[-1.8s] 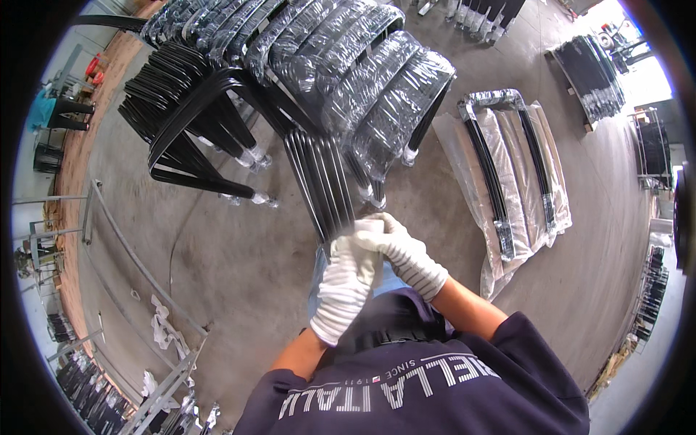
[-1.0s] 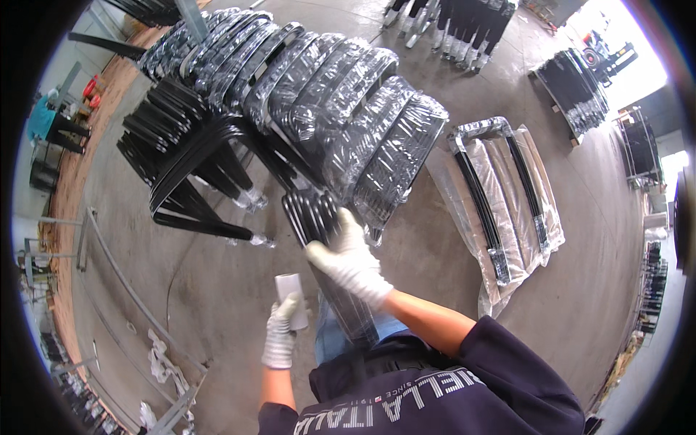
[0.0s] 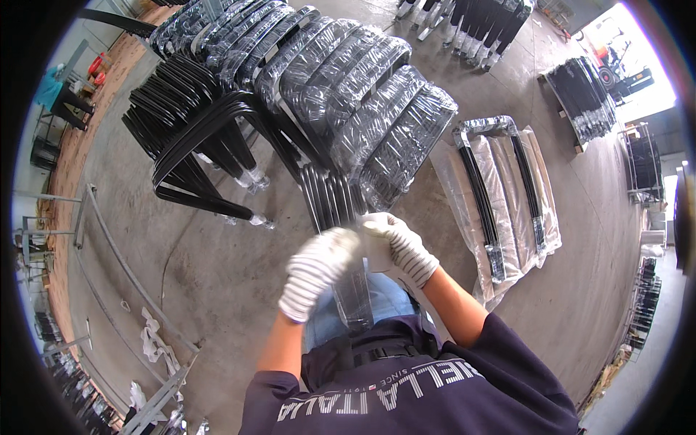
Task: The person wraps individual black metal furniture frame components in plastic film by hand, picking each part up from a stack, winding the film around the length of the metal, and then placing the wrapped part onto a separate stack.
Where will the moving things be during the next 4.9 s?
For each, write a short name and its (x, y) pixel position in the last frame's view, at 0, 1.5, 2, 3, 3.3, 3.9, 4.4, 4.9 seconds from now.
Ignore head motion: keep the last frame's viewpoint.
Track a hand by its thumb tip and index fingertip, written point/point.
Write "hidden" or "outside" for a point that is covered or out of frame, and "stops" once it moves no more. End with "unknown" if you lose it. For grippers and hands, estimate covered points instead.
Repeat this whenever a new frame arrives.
roll of clear plastic film: (376, 248) (318, 236) (363, 226) (294, 225) (289, 227) (321, 225) (349, 207) hidden
bundle of black U-shaped metal frames: (344, 248) (330, 260) (340, 257) (324, 257) (330, 256) (327, 269) (324, 261) (307, 266)
left hand: (345, 234)/(343, 236) (315, 233)/(323, 235) (363, 226)/(346, 231) (305, 222)/(305, 221) (290, 216)/(298, 223) (303, 189)/(304, 200) (304, 180)/(308, 189) (280, 203)/(289, 202)
right hand: (367, 229)/(366, 220) (308, 199)/(313, 180) (360, 211)/(356, 207) (303, 190)/(326, 172) (294, 192)/(313, 173) (311, 185)/(312, 192) (316, 182)/(337, 179) (311, 204)/(328, 214)

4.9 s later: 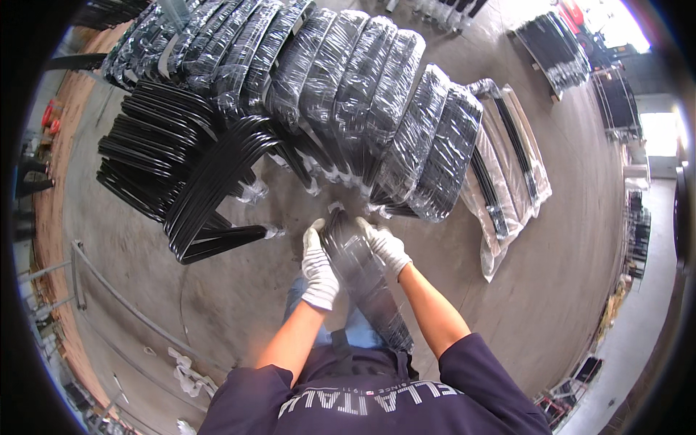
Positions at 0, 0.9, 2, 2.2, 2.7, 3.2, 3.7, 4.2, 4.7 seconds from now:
roll of clear plastic film: hidden hidden (343, 231) (353, 229) (328, 242) (306, 253) (287, 262) (314, 254) (325, 240)
bundle of black U-shaped metal frames: (368, 285) (357, 299) (353, 297) (349, 299) (349, 315) (357, 312) (341, 308) (343, 313) (350, 314)
left hand: (325, 230)/(332, 226) (331, 248)/(347, 249) (330, 217)/(335, 219) (329, 223)/(341, 229) (293, 257)/(308, 261) (304, 262)/(323, 270) (282, 242)/(294, 251) (305, 243)/(303, 247) (306, 255)/(313, 258)
right hand: (356, 223)/(366, 224) (326, 277)/(331, 232) (337, 211)/(337, 219) (339, 217)/(344, 223) (339, 272)/(331, 273) (338, 261)/(334, 267) (312, 258)/(322, 251) (312, 235)/(314, 237) (310, 238)/(324, 240)

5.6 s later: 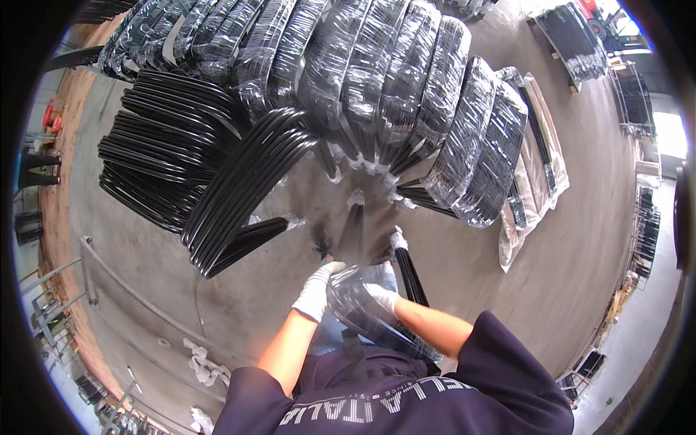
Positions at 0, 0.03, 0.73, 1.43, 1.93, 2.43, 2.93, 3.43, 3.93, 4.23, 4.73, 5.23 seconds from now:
roll of clear plastic film: hidden hidden hidden (420, 329) (491, 356) (532, 352) (563, 294) (560, 212) (523, 164) (537, 170) (518, 167) (540, 228)
bundle of black U-shaped metal frames: (381, 323) (381, 324) (364, 325) (384, 308) (456, 330) (520, 330) (551, 291) (542, 221) (501, 177) (518, 184) (494, 178) (514, 191)
left hand: (338, 265)/(344, 270) (338, 265)/(344, 271) (322, 264)/(353, 267) (339, 248)/(360, 254) (377, 260)/(374, 286) (466, 248)/(468, 240) (307, 291)/(313, 286) (293, 319)/(302, 312) (293, 348)/(303, 341) (287, 345)/(296, 339) (396, 359)/(410, 353) unknown
right hand: (349, 292)/(344, 295) (346, 292)/(341, 296) (325, 273)/(319, 276) (415, 354)/(404, 328) (484, 371)/(477, 348) (538, 347)/(531, 334) (570, 283)/(565, 275) (568, 199)/(560, 194) (528, 148)/(522, 145) (541, 155)/(537, 153) (523, 148)/(517, 147) (547, 213)/(538, 208)

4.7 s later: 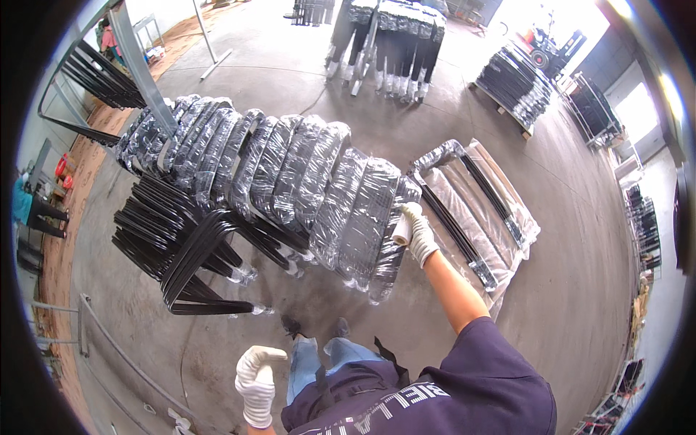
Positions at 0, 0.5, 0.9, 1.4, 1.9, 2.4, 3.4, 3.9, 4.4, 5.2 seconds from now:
roll of clear plastic film: (406, 225) (426, 267) (308, 304) (217, 264) (251, 291) (243, 308) (226, 323) (236, 335) (283, 310) (266, 287)
bundle of black U-shaped metal frames: (193, 256) (193, 256) (193, 256) (197, 258) (232, 292) (238, 294) (222, 317) (230, 329) (251, 334) (248, 343)
left hand: (267, 362)/(275, 357) outside (118, 385)/(102, 370) (183, 249)/(190, 247) (235, 284)/(238, 259) (220, 276)/(235, 284) (212, 331)/(244, 336) (213, 348)/(243, 352) (237, 284)/(257, 288) (234, 281)/(244, 270)
right hand: (403, 207)/(403, 208) (424, 251)/(422, 251) (299, 289)/(300, 288) (217, 248)/(216, 252) (254, 277)/(249, 280) (247, 303)/(243, 298) (220, 314)/(224, 314) (230, 326)/(231, 323) (285, 299)/(288, 295) (268, 278)/(272, 267)

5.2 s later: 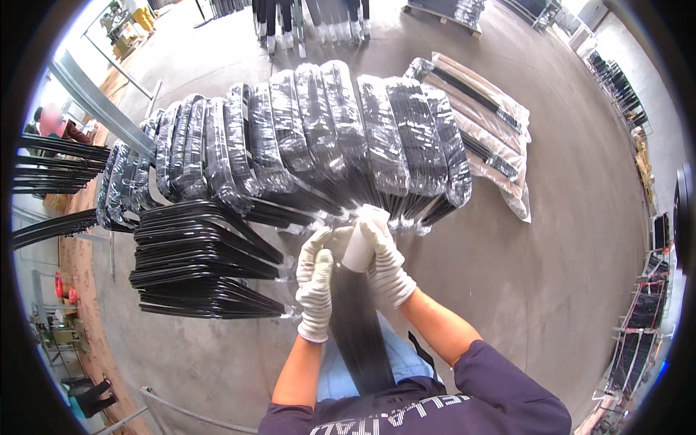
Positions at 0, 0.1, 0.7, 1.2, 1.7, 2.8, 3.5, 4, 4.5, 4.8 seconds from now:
roll of clear plastic film: (364, 238) (362, 236) (355, 265) (362, 257) (371, 257) (391, 246) (375, 261) (400, 238) (392, 257) (385, 261)
left hand: (325, 253)/(328, 236) (359, 260)/(345, 233) (335, 265)/(337, 254) (347, 250)/(346, 240) (349, 240)/(350, 242) (362, 277)/(354, 247) (350, 267)/(351, 263) (331, 281)/(328, 289) (384, 269)/(372, 250) (360, 257)/(365, 260)
right hand: (366, 224)/(356, 216) (369, 226)/(358, 211) (365, 278)/(354, 239) (370, 260)/(360, 231) (380, 243)/(365, 230) (414, 230)/(368, 222) (383, 248)/(361, 242) (388, 230)/(391, 218) (397, 244)/(379, 231) (379, 240)/(380, 233)

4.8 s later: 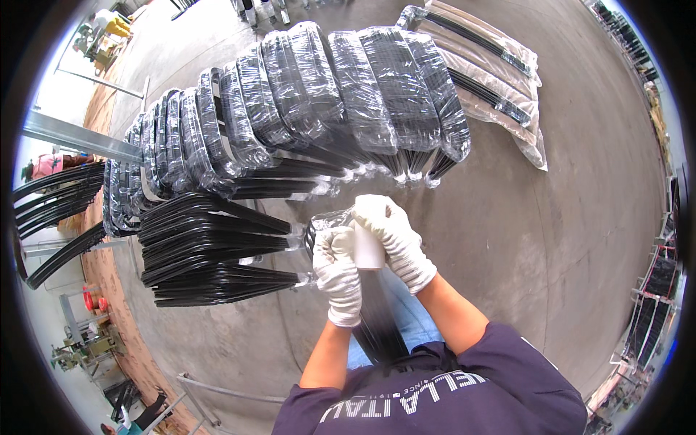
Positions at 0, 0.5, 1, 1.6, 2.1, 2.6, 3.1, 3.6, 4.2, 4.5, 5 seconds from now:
roll of clear plastic film: (369, 234) (362, 215) (376, 220) (366, 227) (368, 231) (366, 227) (371, 212) (374, 231) (382, 226) hidden hidden
bundle of black U-shaped metal frames: (370, 298) (370, 298) (370, 298) (370, 298) (370, 298) (370, 298) (370, 298) (370, 298) (370, 298) (345, 289) (337, 293)
left hand: (341, 232)/(348, 234) (344, 238)/(345, 236) (337, 222)/(346, 226) (344, 239)/(343, 230) (334, 237)/(336, 232) (332, 234)/(336, 237) (311, 207)/(315, 207) (287, 229)/(290, 231) (266, 246)/(268, 251) (328, 270)/(329, 268) (333, 277)/(326, 266)
right hand: (358, 213)/(362, 202) (344, 211)/(364, 183) (379, 188)/(356, 195) (357, 202)/(353, 201) (357, 204)/(358, 200) (350, 203)/(350, 201) (382, 193)/(349, 196) (383, 210)/(362, 211) (375, 209)/(369, 218) (362, 262)/(352, 268) (353, 284)/(342, 291)

